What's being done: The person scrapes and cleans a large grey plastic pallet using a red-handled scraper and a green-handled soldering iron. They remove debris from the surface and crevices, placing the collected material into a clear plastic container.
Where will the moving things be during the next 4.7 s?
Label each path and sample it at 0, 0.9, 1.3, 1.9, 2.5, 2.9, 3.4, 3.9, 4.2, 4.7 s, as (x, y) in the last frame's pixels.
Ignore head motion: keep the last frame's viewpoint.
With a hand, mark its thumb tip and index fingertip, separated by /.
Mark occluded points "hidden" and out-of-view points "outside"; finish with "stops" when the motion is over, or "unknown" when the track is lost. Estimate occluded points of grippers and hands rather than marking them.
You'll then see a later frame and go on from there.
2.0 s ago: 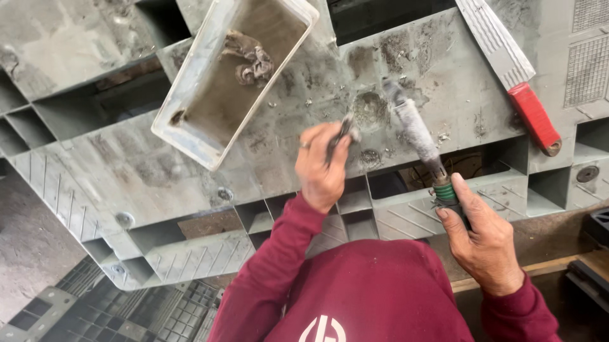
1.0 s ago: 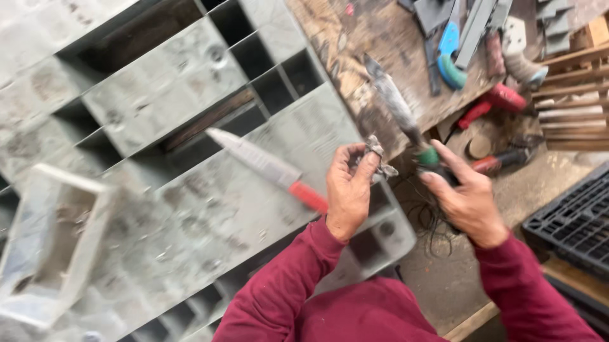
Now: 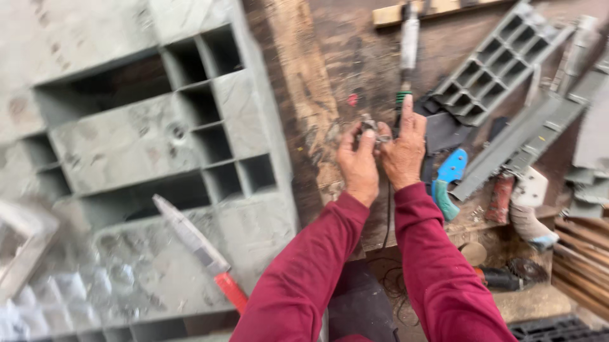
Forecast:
green-handled soldering iron: (405, 86) (363, 137) stops
clear plastic container: (19, 249) (19, 249) (12, 323) (28, 337) (119, 307) (182, 255) (423, 139) (513, 22) outside outside
small crumpled grey rag: (371, 132) (144, 323) outside outside outside (173, 290) (423, 170) (503, 55) outside outside
wet brownish-grey rag: outside outside outside outside outside (148, 308) (442, 178) (525, 40) outside outside
left hand: (370, 133)/(366, 123) outside/(64, 339) outside/(33, 341) outside outside (152, 321)/(183, 335) (411, 203)/(401, 208) (497, 76)/(486, 67) outside outside
right hand: (382, 130)/(408, 98) (155, 322)/(129, 315) outside outside (111, 339)/(117, 296) (226, 319)/(236, 278) (442, 219)/(474, 197) (514, 91)/(538, 77) outside outside

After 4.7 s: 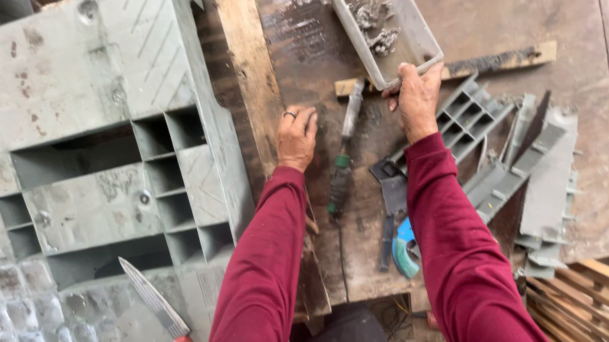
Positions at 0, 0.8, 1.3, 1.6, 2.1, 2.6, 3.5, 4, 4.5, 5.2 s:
red-handled knife: (166, 317) (166, 317) (166, 317) (166, 317) (166, 317) (166, 317) (265, 274) (241, 321) outside outside
clear plastic container: (388, 33) (335, 71) hidden hidden hidden hidden hidden hidden hidden hidden
large grey plastic pallet: (95, 181) (95, 181) (95, 181) (168, 321) (182, 317) (197, 322) (238, 303) (237, 297) (177, 336) (177, 318)
left hand: (316, 116)/(314, 109) (302, 129)/(297, 116) outside outside outside outside outside outside outside outside
right hand: (407, 64)/(422, 51) (343, 175)/(339, 168) outside outside outside outside outside outside outside outside

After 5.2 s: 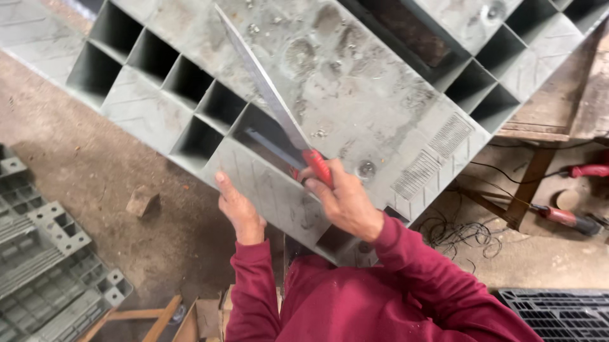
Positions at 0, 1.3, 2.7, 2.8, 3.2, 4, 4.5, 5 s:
red-handled knife: (284, 114) outside (398, 90) (397, 87) (391, 67) (420, 77) (420, 89) (482, 64)
large grey plastic pallet: (343, 76) (330, 56) (322, 26) (319, 23) (324, 43) (351, 113) (372, 118) (382, 100)
left hand: (217, 176)/(227, 168) (398, 82)/(391, 83) (332, 148)/(334, 140) (333, 149)/(335, 141) (336, 130)/(333, 118) (359, 155)/(348, 151) (374, 150)/(367, 152) (403, 129)/(393, 126)
right hand: (314, 184)/(317, 171) (444, 22)/(455, 8) (418, 140)/(422, 133) (417, 139)/(422, 131) (416, 130)/(419, 125) (429, 124)/(426, 120) (434, 130)/(426, 125) (494, 111)/(501, 80)

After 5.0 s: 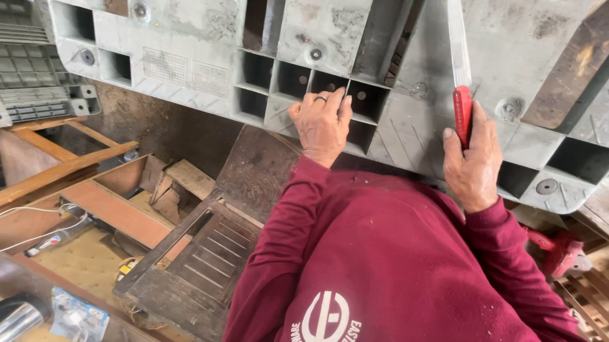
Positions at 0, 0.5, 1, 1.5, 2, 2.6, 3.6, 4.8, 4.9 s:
green-handled soldering iron: hidden hidden hidden outside outside outside (469, 91) (453, 54) (456, 41)
red-handled knife: (460, 66) (455, 52) (427, 40) (481, 39) stops
large grey plastic pallet: (343, 52) (345, 47) outside stops
left hand: (350, 97)/(343, 89) (352, 89)/(347, 87) (398, 129)/(395, 93) (481, 136)/(523, 108) outside outside outside outside outside
right hand: (449, 129)/(474, 99) (452, 119)/(474, 91) (438, 105)/(458, 82) (503, 129)/(525, 115) outside outside (486, 128)/(494, 94) (504, 67)/(494, 41) (506, 51)/(494, 26)

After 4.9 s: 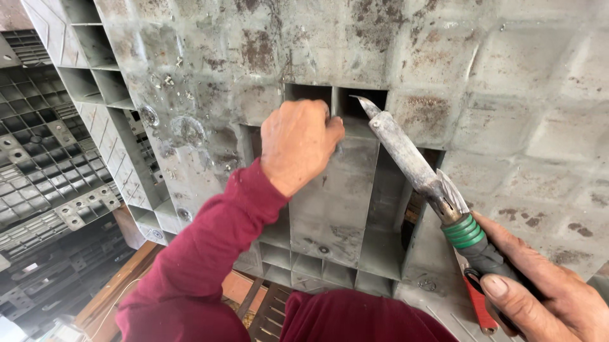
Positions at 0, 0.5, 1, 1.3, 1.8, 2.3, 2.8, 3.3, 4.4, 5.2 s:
green-handled soldering iron: (453, 217) (435, 224) (436, 228) (437, 227) (439, 222) (442, 226) (443, 228) (447, 229) (451, 230) (470, 232)
left hand: (338, 124)/(318, 131) (324, 118)/(319, 107) (339, 126)/(337, 106) (337, 125)/(337, 108) (336, 125)/(336, 107) (340, 133)/(343, 111) (338, 132)/(339, 111) (338, 133)/(341, 114) (336, 134)/(338, 114) (333, 135)/(334, 117)
right hand: (489, 281)/(487, 227) (477, 281)/(468, 239) (478, 277)/(465, 243) (480, 273)/(465, 244) (479, 268)/(463, 239) (476, 262)/(465, 237) (486, 269)/(471, 241) (485, 260)/(473, 243) (488, 264)/(475, 241) (517, 269)/(496, 241)

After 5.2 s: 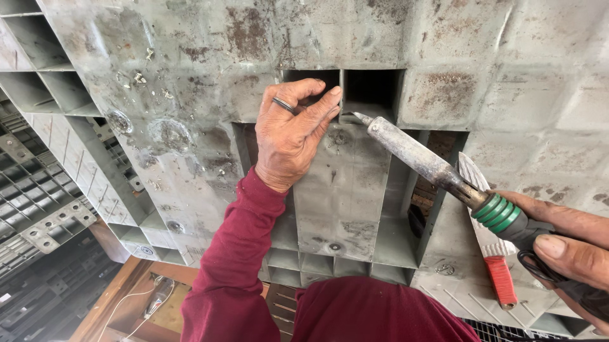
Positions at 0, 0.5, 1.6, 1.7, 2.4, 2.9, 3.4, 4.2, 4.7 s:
green-handled soldering iron: (480, 201) (486, 196) (498, 195) (497, 196) (502, 206) (497, 207) (494, 208) (446, 223) (442, 221)
left hand: (338, 109)/(341, 88) (337, 111)/(338, 85) (337, 109)/(337, 83) (337, 109)/(337, 83) (336, 108)/(335, 87) (334, 110)/(333, 87) (331, 110)/(327, 88) (295, 97)/(291, 79) (297, 98)/(296, 78)
right hand: (536, 239)/(508, 209) (541, 232)/(513, 203) (544, 229)/(522, 203) (544, 230)/(520, 206) (558, 242)/(531, 215) (549, 251)/(523, 217) (538, 252)/(519, 218) (481, 271)/(453, 237) (484, 258)/(438, 232)

